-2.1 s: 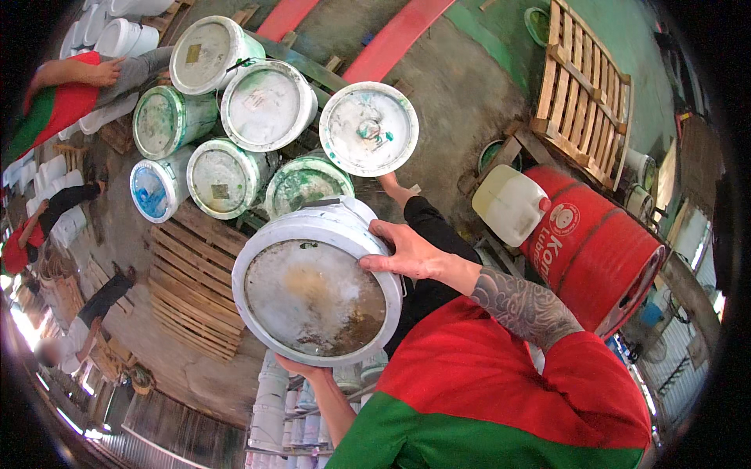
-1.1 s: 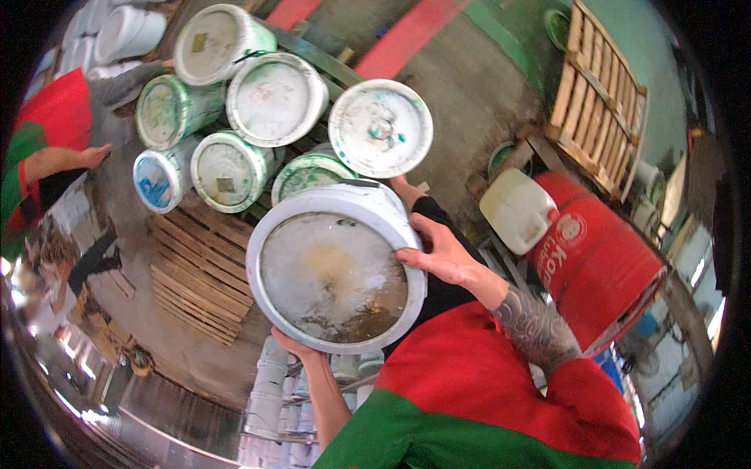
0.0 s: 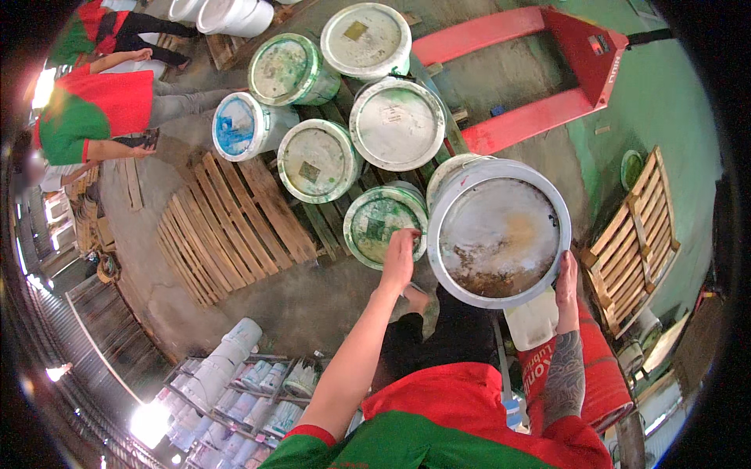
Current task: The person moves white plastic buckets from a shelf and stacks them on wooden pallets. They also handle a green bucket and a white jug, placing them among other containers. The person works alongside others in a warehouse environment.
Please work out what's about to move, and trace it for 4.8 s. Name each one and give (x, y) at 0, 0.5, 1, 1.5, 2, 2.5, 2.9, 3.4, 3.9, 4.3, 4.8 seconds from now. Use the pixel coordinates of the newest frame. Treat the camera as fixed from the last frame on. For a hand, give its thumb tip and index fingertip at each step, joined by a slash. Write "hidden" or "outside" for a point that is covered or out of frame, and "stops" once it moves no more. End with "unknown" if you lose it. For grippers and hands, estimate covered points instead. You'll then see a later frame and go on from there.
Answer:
pale blue-white bucket with brown-stained lid: (499, 232) (509, 211) stops
left hand: (407, 236)/(412, 237) (318, 342)/(320, 342) (264, 351)/(267, 351) (285, 356)/(287, 357) (222, 313)/(225, 312) (169, 285)/(175, 284) (185, 301)/(193, 304) (169, 291)/(174, 292) (145, 289)/(149, 289) (131, 281)/(135, 281) (129, 270)/(131, 271)
right hand: (563, 251)/(556, 246) (576, 267)/(564, 253) (400, 321)/(413, 315) (346, 317)/(358, 307) (342, 286)/(357, 284) (167, 190)/(172, 188) (256, 209)/(263, 204) (150, 196)/(157, 193) (151, 210)/(158, 207) (126, 204)/(132, 200) (122, 213)/(127, 208)

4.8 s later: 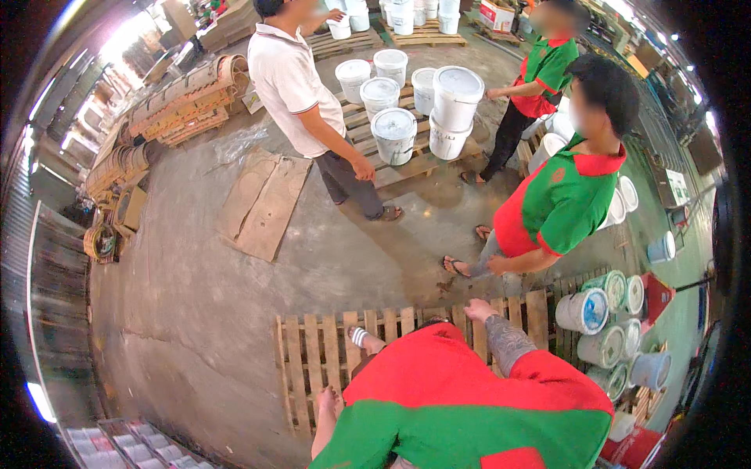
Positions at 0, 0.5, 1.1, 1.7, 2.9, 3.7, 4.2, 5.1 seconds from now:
left hand: (330, 384)/(331, 386) (278, 353)/(278, 357) (235, 311)/(239, 314) (212, 213)/(211, 216) (270, 82)/(268, 86) (345, 63)/(343, 72) (352, 80)/(349, 86) (344, 54)/(344, 58)
right hand: (462, 312)/(469, 311) (400, 304)/(409, 306) (328, 242)/(336, 247) (311, 221)/(316, 226) (289, 128)/(286, 133) (313, 84)/(314, 88) (334, 65)/(338, 67) (353, 63)/(351, 69)

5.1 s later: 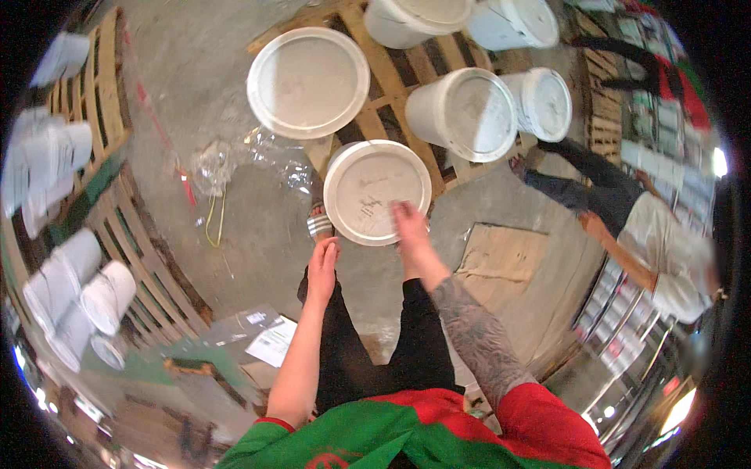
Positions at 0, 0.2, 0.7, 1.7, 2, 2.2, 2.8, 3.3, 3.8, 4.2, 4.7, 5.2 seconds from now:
white lidded bucket with wire handle: (377, 192) (376, 197) (382, 205) (359, 193) (359, 195) (359, 193) (360, 193) (378, 200) (482, 255) (525, 287) (548, 305) (587, 271)
left hand: (334, 246)/(336, 239) (345, 241)/(324, 229) (362, 249)/(346, 240) (317, 223)/(301, 215) (317, 225)/(300, 217) (318, 221)/(301, 212) (321, 220)/(303, 214) (278, 319)/(268, 317) (354, 316)/(336, 309) (472, 222)/(462, 210) (556, 177)/(546, 170) (614, 163)/(608, 157)
right hand: (393, 203)/(395, 203) (407, 224)/(409, 236) (419, 268)/(420, 273) (355, 218)/(356, 222) (361, 213)/(362, 218) (361, 211)/(361, 217) (362, 213)/(364, 218) (382, 211)/(379, 215) (487, 264)/(476, 267) (528, 293)/(521, 295) (549, 318)/(544, 320) (581, 287)/(578, 291)

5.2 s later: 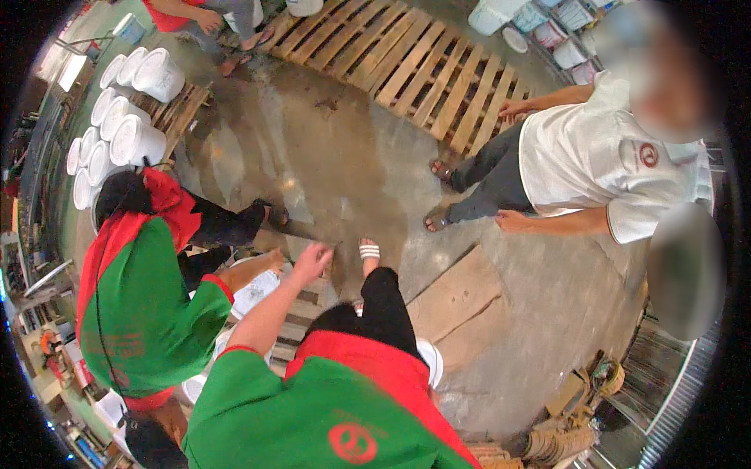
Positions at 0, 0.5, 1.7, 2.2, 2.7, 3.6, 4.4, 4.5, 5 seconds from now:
white lidded bucket with wire handle: (429, 362) (425, 266) (294, 30) (278, 21) stops
left hand: (330, 254)/(326, 250) (271, 142)/(268, 144) (169, 134)/(172, 142) (153, 107)/(155, 113) (162, 45)/(162, 49) (201, 11)/(205, 10) (230, 27)/(233, 28) (226, 31)/(230, 32) (209, 34)/(213, 32)
right hand: (421, 390)/(423, 393) (428, 286)/(430, 293) (278, 5)/(286, 9) (251, 15)/(258, 15) (209, 5)/(212, 9) (166, 90)/(168, 95) (135, 105)/(136, 109) (132, 102)/(134, 105) (129, 122)/(129, 122)

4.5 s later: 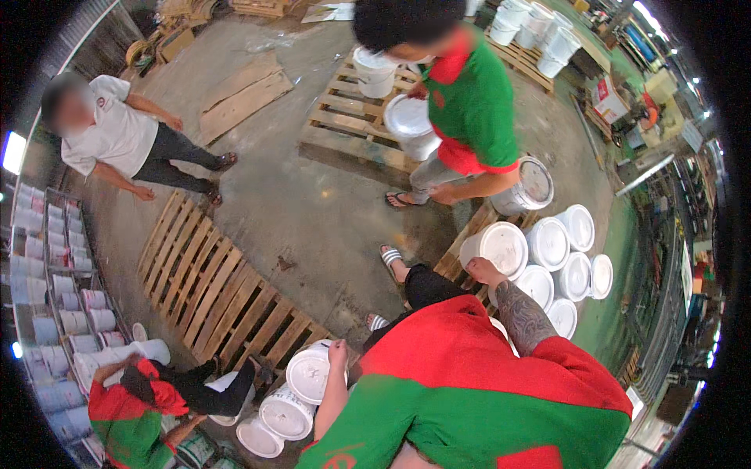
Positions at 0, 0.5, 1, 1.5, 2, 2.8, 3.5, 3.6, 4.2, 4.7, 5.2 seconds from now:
white lidded bucket with wire handle: (425, 54) (425, 54) (425, 54) (425, 54) (425, 54) (423, 59) (430, 58) (432, 62) (432, 58) (427, 47) (435, 35)
left hand: (342, 338)/(342, 340) (356, 332)/(353, 336) (376, 256)/(379, 259) (398, 200)/(402, 202) (400, 75)/(401, 81) (534, 103)/(537, 115) (481, 66)/(482, 71) (480, 57)/(481, 62) (487, 37)/(490, 42) (503, 37)/(504, 42) (554, 65)/(553, 70)
right hand: (469, 270)/(469, 270) (484, 260)/(487, 264) (499, 203)/(499, 209) (516, 127)/(518, 132) (480, 44)/(483, 50) (431, 37)/(428, 42) (410, 35)/(410, 39) (406, 41)/(405, 45) (424, 38)/(426, 41) (427, 33)/(432, 32) (429, 25)/(432, 23)

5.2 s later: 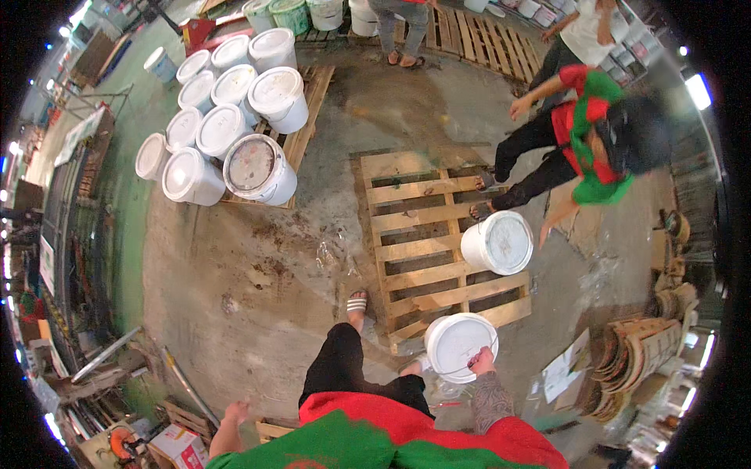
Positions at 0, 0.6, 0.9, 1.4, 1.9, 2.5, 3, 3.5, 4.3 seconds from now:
white lidded bucket with wire handle: (461, 347) (409, 290) (390, 239) (397, 183) (433, 149) (472, 84) (451, 28) (416, 10) (408, 14)
left hand: (251, 409)/(250, 402) (204, 254)/(202, 257) (197, 217)/(195, 221) (251, 119)/(248, 122) (375, 47)/(373, 51) (392, 16)/(388, 21) (360, 21)/(354, 26) (371, 20)/(369, 24) (362, 2)/(361, 7)
right hand: (482, 348)/(481, 353) (439, 297)/(440, 303) (408, 247)/(408, 253) (409, 194)/(408, 206) (439, 157)/(437, 158) (476, 81)/(478, 91) (453, 23)/(459, 29) (419, 2)/(423, 6) (409, 17)/(413, 22)

